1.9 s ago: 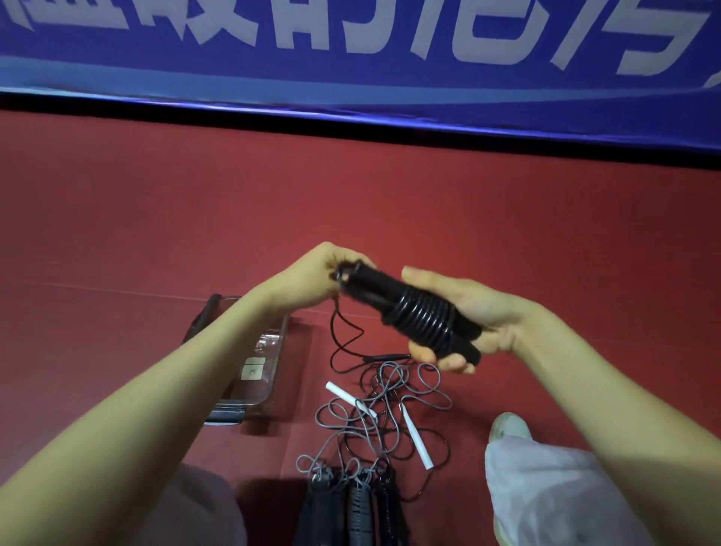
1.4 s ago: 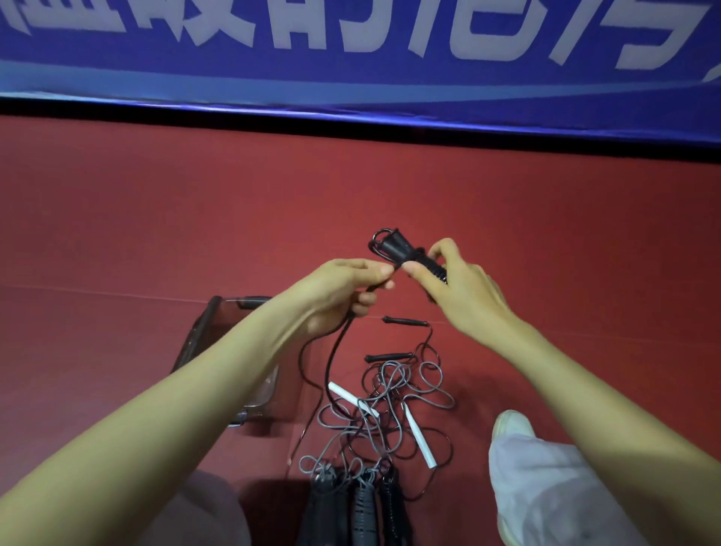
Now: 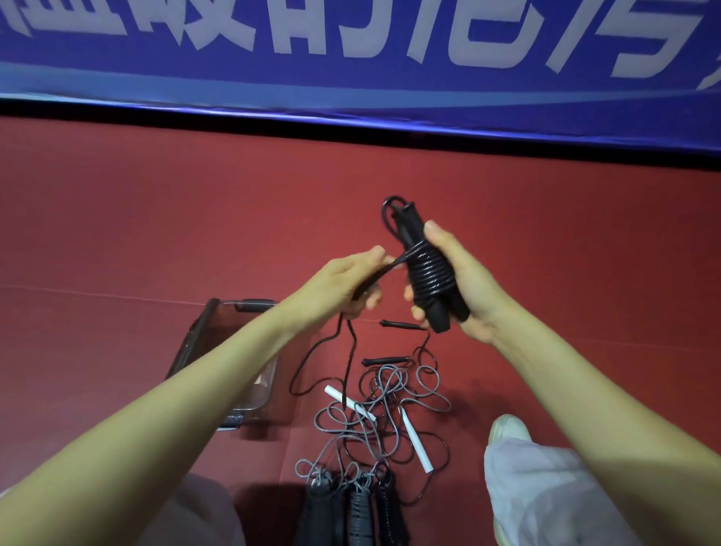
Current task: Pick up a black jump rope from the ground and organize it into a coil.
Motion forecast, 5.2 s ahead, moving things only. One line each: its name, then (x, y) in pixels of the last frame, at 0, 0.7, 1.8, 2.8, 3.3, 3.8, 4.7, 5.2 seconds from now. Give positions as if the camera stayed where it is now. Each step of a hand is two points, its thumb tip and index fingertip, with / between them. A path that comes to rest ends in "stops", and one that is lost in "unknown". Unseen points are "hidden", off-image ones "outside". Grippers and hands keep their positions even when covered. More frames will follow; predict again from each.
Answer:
black jump rope with thick handles: (428, 268) (409, 294) (410, 289) (422, 263) (425, 295) (415, 332) (430, 304) (449, 280)
left hand: (387, 252)/(405, 272) (394, 278)/(388, 287) (393, 255)/(393, 273) (386, 266)/(391, 273) (402, 286)/(409, 269) (375, 286)/(381, 286) (412, 292)/(408, 272) (391, 283)/(407, 267)
right hand: (423, 223)/(400, 267) (382, 304)/(426, 300) (393, 240)/(384, 289) (399, 260)/(433, 222) (410, 245)/(421, 266) (375, 296)/(394, 304) (407, 259)/(420, 287) (431, 232)/(421, 275)

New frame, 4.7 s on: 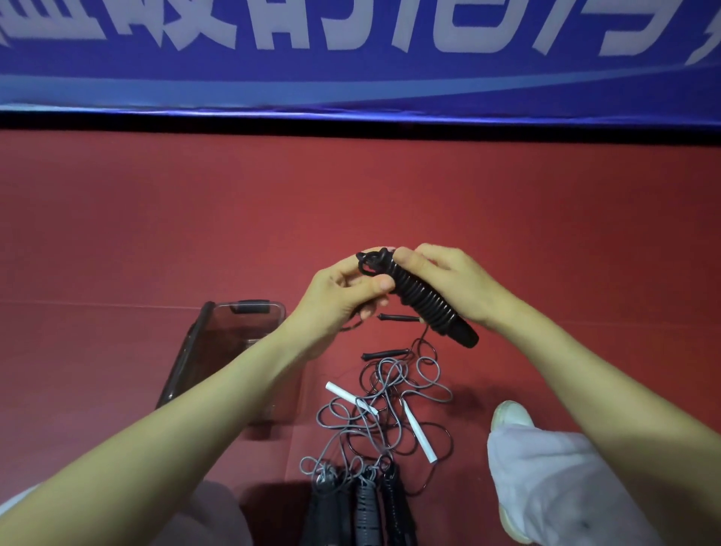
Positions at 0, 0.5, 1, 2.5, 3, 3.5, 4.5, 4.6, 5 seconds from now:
black jump rope with thick handles: (419, 296) (437, 270) (407, 335) (383, 248) (363, 261) (373, 292) (361, 289) (359, 290) (359, 296)
left hand: (401, 284)/(396, 265) (379, 276)/(395, 260) (361, 300)/(363, 296) (361, 245)/(367, 246) (366, 249)/(346, 239) (374, 264)/(380, 239) (376, 256)/(379, 222) (377, 257)/(381, 221) (388, 263)/(385, 232)
right hand: (393, 252)/(409, 279) (416, 223)/(410, 267) (353, 314)/(405, 319) (376, 258)/(406, 234) (352, 293)/(376, 248) (405, 238)/(403, 234) (410, 220)/(393, 207) (414, 225)/(402, 212) (387, 249)/(383, 238)

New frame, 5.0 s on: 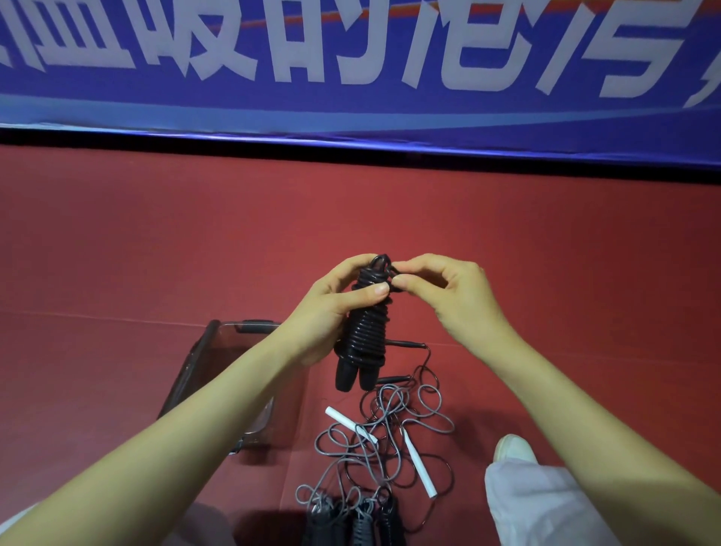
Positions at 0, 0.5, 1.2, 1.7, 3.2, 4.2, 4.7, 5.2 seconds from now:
black jump rope with thick handles: (365, 323) (367, 333) (371, 318) (371, 330) (377, 336) (369, 330) (373, 315) (380, 332)
left hand: (394, 292)/(392, 262) (403, 314)/(406, 276) (405, 316)/(397, 274) (392, 300)/(391, 265) (405, 310)/(389, 271) (397, 307)/(388, 270) (399, 325)/(386, 283) (420, 302)/(405, 296)
right hand: (393, 279)/(389, 268) (404, 294)/(418, 285) (396, 290)/(404, 292) (394, 277)/(399, 276) (392, 276)/(404, 272) (396, 275)/(406, 280) (388, 277)/(390, 286) (401, 262)/(403, 272)

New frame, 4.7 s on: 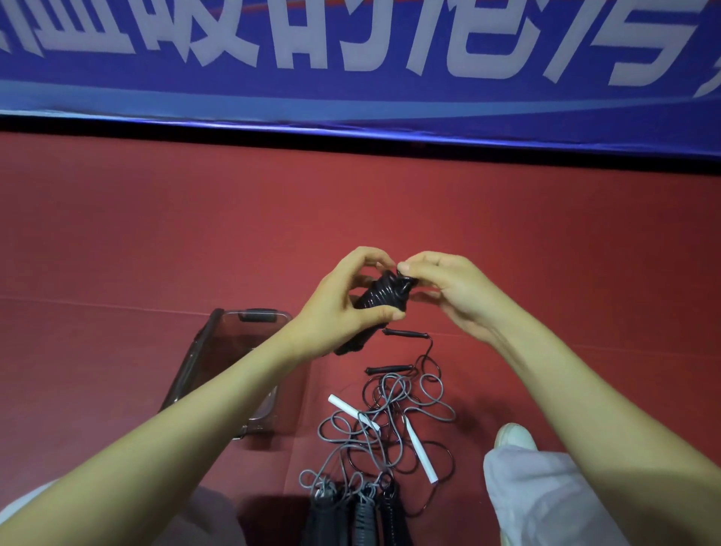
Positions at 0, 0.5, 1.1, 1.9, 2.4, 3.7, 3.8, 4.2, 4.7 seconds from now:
black jump rope with thick handles: (379, 302) (389, 318) (394, 330) (406, 337) (398, 292) (350, 523) (347, 528) (346, 531) (353, 520)
left hand: (405, 312)/(392, 270) (427, 289)/(411, 283) (432, 295)/(425, 285) (420, 325)/(418, 277) (384, 273)/(383, 254) (319, 541)/(323, 520) outside/(312, 519) outside/(316, 517) (323, 502)/(317, 506)
right hand: (394, 265)/(396, 273) (407, 249)/(409, 259) (433, 249)/(436, 256) (421, 246)/(421, 250) (389, 302)/(397, 249) outside/(361, 503) outside/(354, 506) outside/(360, 511) (344, 544)/(365, 502)

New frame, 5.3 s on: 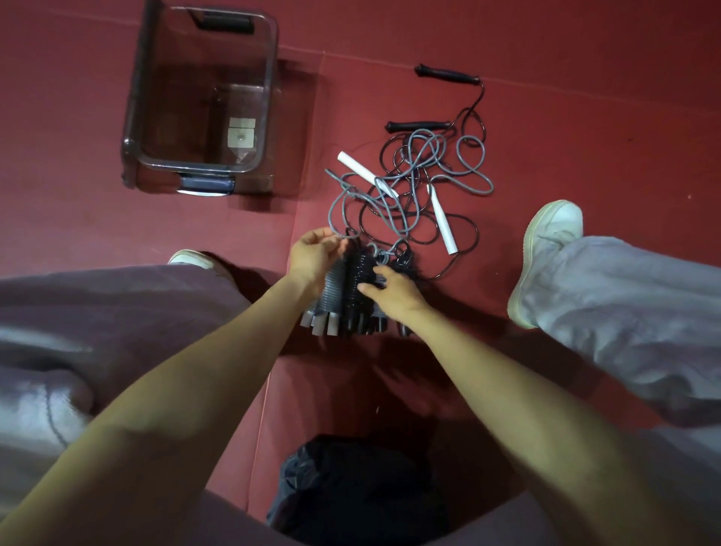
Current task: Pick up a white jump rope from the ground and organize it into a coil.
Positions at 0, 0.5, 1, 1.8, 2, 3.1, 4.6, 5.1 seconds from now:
white-handled jump rope with grey cord: (403, 188) (403, 188) (399, 187) (401, 190) (404, 189) hidden outside outside
left hand: (336, 243)/(337, 236) (339, 204)/(345, 190) (355, 182)/(369, 166) (373, 209)/(355, 231) (357, 202)/(346, 217) unknown
right hand: (359, 285)/(374, 267) (389, 209)/(403, 197) (414, 202)/(408, 202) (433, 240)/(446, 231) (442, 223)/(454, 222) unknown

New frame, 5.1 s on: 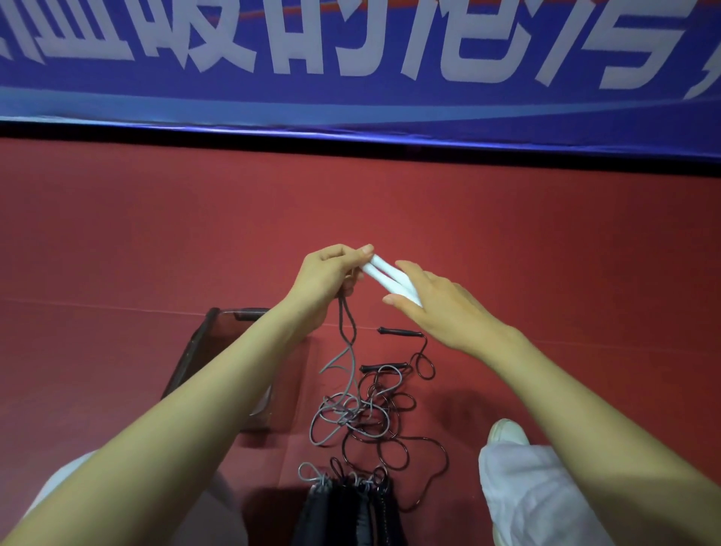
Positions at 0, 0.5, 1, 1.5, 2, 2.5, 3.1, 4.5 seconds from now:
white-handled jump rope with grey cord: (391, 280) (389, 266) (387, 267) (391, 249) (486, 192) (448, 205) (392, 234) (383, 267)
left hand: (373, 251)/(366, 267) (366, 237)/(368, 245) (359, 230)/(365, 239) (355, 208)/(369, 225) (408, 276)/(417, 284) (420, 301)/(420, 306) (361, 210)/(370, 209) (376, 237)/(390, 253)
right hand: (385, 295)/(393, 262) (391, 277)/(397, 244) (376, 286)/(393, 235) (381, 267)/(392, 250) (456, 188)/(463, 196) (411, 210)/(422, 207) (366, 257)/(379, 249) (353, 293)/(351, 285)

